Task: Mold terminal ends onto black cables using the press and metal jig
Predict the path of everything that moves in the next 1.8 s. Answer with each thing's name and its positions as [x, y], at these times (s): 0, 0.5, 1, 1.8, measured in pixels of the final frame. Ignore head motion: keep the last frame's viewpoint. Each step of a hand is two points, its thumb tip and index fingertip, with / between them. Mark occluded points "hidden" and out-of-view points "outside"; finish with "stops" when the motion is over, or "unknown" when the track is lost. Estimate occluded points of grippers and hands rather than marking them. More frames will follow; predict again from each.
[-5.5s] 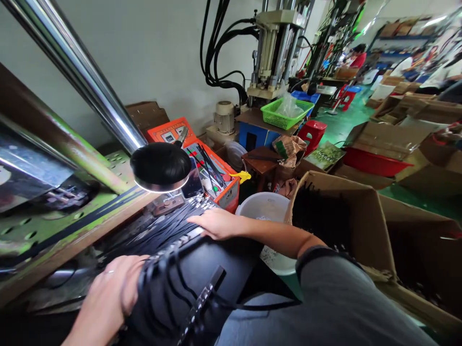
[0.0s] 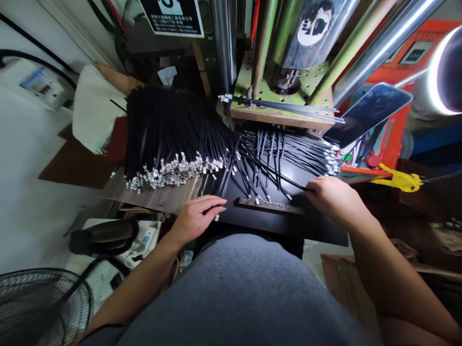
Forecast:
small bunch of black cables: [285, 180] [327, 185] [302, 231] [283, 221]
small bunch of black cables: [226, 180] [185, 200] [208, 207] [258, 223]
left hand: [224, 209]/[228, 202] [145, 221]/[151, 222] unknown
right hand: [306, 191]/[310, 196] [369, 194]/[364, 197] [296, 212]/[287, 212] [284, 210]/[275, 211]

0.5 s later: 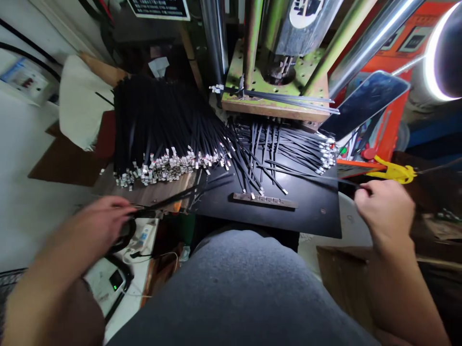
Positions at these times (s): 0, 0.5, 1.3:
small bunch of black cables: [321, 179] [295, 225] [276, 216]
small bunch of black cables: [177, 196] [201, 203] [250, 218]
right hand: [362, 187]/[357, 190] [289, 206]/[280, 207] [277, 205]/[268, 206]

